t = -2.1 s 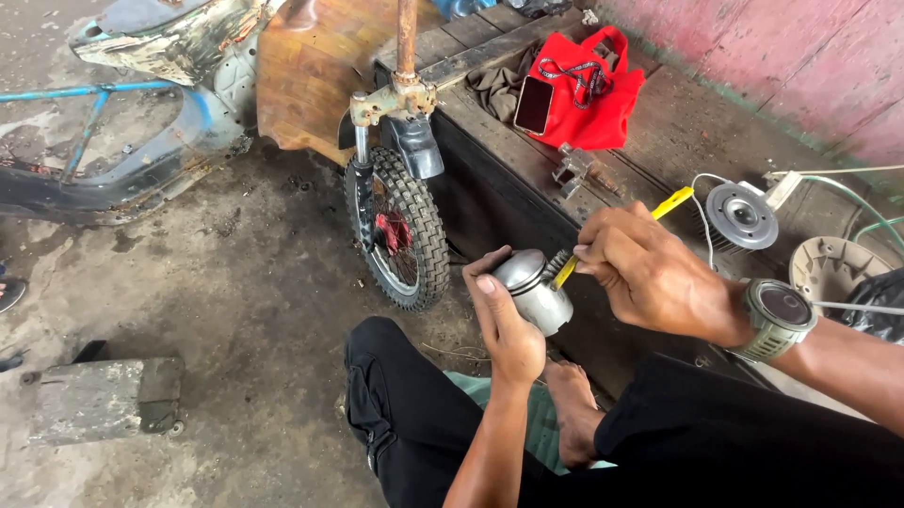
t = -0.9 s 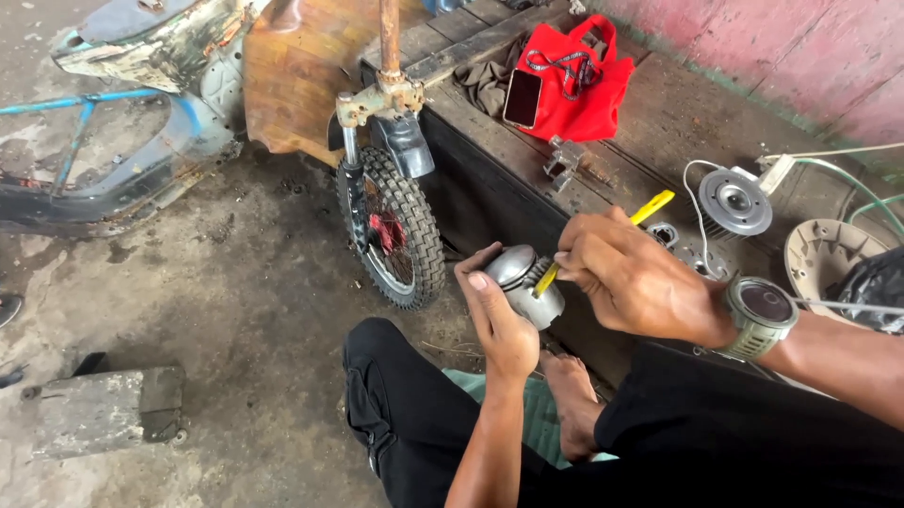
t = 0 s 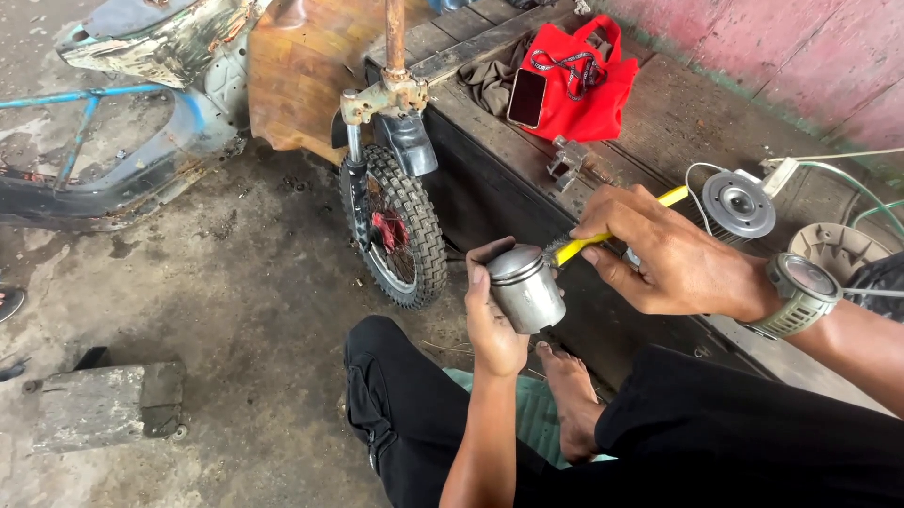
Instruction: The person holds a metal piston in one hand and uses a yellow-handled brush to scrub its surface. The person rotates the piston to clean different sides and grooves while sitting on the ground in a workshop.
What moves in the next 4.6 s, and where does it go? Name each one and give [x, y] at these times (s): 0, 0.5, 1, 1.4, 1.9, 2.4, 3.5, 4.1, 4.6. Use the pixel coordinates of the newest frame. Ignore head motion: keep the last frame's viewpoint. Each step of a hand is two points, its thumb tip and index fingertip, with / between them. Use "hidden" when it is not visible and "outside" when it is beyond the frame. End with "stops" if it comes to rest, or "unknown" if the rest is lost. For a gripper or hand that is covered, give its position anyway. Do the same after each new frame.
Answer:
yellow-handled wire brush: [573, 248] [572, 249] [568, 257] [562, 261] [564, 256] [567, 255] [565, 257] [563, 261] [561, 263]
right hand: [589, 255]/[579, 240] [594, 249]/[585, 245] [589, 255]/[584, 258] [587, 261]/[576, 259] [590, 253]/[581, 253] [593, 254]/[580, 250] [590, 254]/[579, 252] [590, 260]/[580, 257] [587, 259]/[572, 255]

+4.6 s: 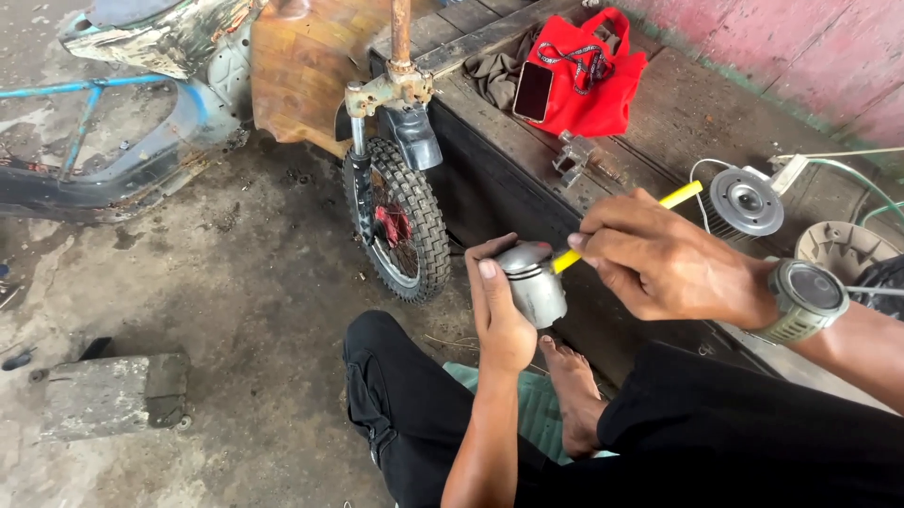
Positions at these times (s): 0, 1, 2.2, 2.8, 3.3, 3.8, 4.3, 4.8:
silver metal piston: [534, 285] [537, 277] [540, 276] [541, 278] [537, 276] [526, 277] [521, 278] [530, 263]
yellow-handled wire brush: [568, 260] [560, 262] [557, 259] [554, 266] [560, 259] [569, 241] [571, 228] [586, 228]
left hand: [485, 264]/[516, 243] [491, 261]/[515, 239] [495, 256]/[520, 238] [496, 257]/[523, 240] [488, 256]/[518, 239] [481, 256]/[512, 238] [471, 250]/[518, 234] [575, 271]/[532, 227]
right hand: [595, 255]/[579, 252] [586, 255]/[576, 256] [584, 253]/[573, 253] [577, 260]/[566, 262] [587, 252]/[576, 254] [599, 234]/[589, 239] [590, 234]/[582, 218] [603, 234]/[595, 215]

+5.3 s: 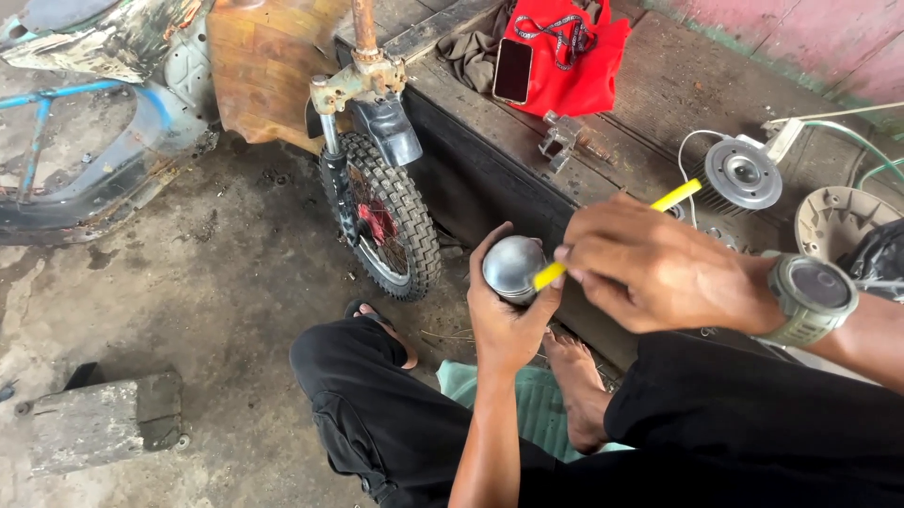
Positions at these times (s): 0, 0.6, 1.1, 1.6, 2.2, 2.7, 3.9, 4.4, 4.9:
silver metal piston: [514, 271] [515, 272] [538, 280] [532, 282] stops
yellow-handled wire brush: [551, 272] [555, 261] [571, 238] [569, 247] [559, 265] [552, 270] [556, 262] [554, 274] [552, 270]
left hand: [563, 276]/[510, 228] [565, 283]/[513, 237] [495, 270]/[536, 233] [482, 262]/[534, 234] [476, 274]/[525, 239] stops
right hand: [577, 270]/[581, 274] [582, 251]/[576, 256] [592, 232]/[599, 227] [586, 246]/[591, 240] [579, 259]/[588, 262] [571, 265]/[583, 268] [576, 254]/[584, 262] [571, 268]/[580, 274] [573, 265]/[580, 273]

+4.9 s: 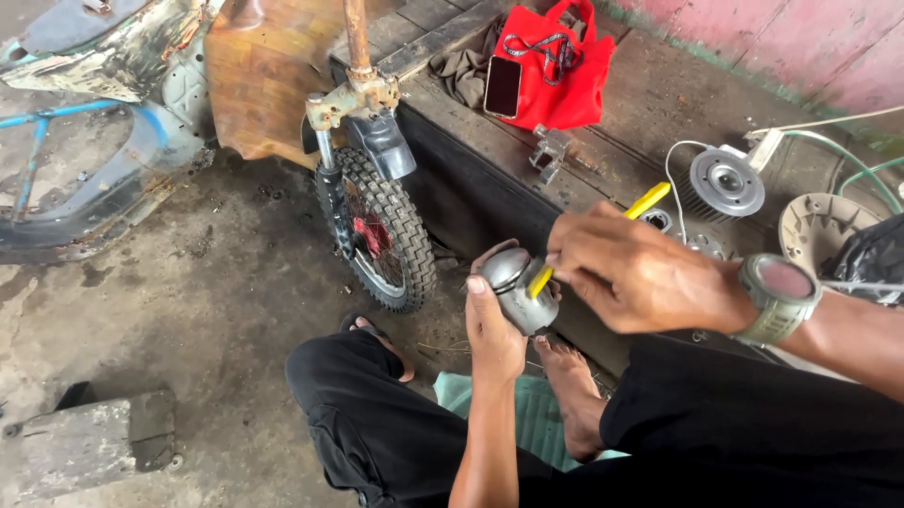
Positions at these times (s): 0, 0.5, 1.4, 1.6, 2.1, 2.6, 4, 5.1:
yellow-handled wire brush: [542, 277] [550, 267] [551, 264] [546, 271] [560, 237] [554, 267] [544, 274] [550, 274]
left hand: [469, 281]/[518, 247] [465, 282]/[514, 247] [468, 278]/[515, 245] [468, 278]/[518, 246] [463, 276]/[517, 246] [480, 273]/[533, 253] [486, 273]/[529, 250] [490, 273]/[526, 242]
right hand: [562, 271]/[569, 279] [571, 259]/[581, 268] [569, 255]/[582, 269] [564, 261]/[574, 273] [583, 235]/[582, 233] [596, 235]/[567, 262] [619, 255]/[566, 265] [606, 245]/[569, 274]

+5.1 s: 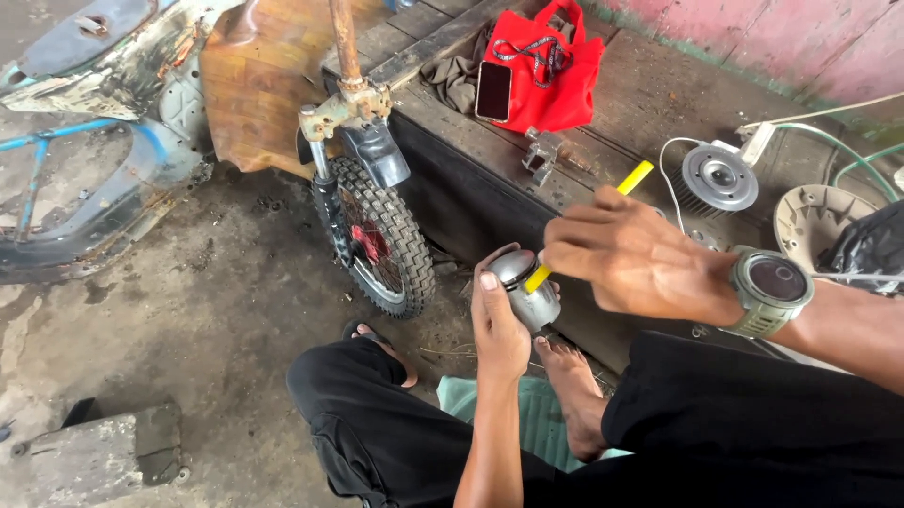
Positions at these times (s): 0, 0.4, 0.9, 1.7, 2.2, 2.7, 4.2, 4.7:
left hand: [481, 277]/[517, 245] [475, 280]/[516, 246] [473, 280]/[514, 246] [466, 280]/[508, 242] [464, 281]/[509, 245] [468, 280]/[515, 247] stops

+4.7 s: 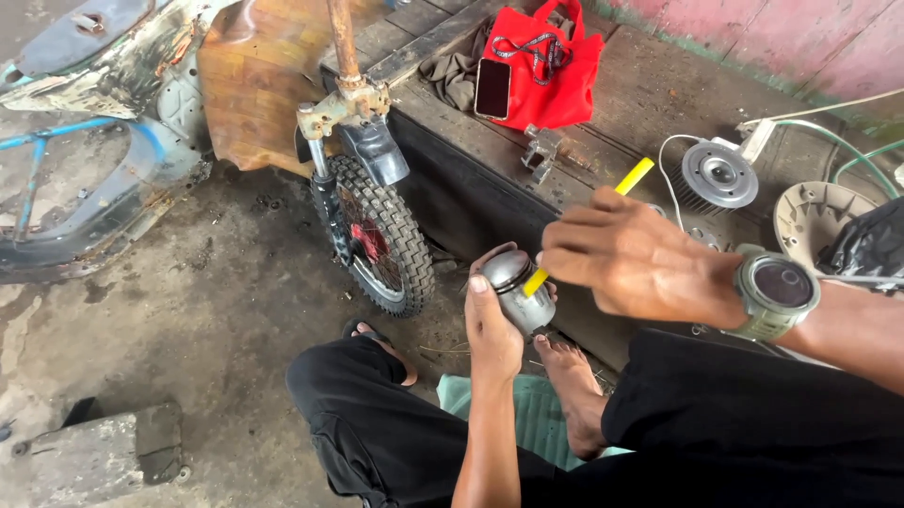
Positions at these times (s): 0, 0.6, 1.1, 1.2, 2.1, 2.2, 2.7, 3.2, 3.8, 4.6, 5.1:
right hand: [596, 248]/[561, 278] [591, 249]/[567, 279] [598, 239]/[575, 267] [586, 251]/[567, 283] [574, 255]/[565, 284] [589, 250]/[567, 269] [587, 247]/[567, 281] [594, 238]/[576, 268] [593, 236]/[571, 268] [580, 236]/[567, 271] [598, 252]/[550, 265]

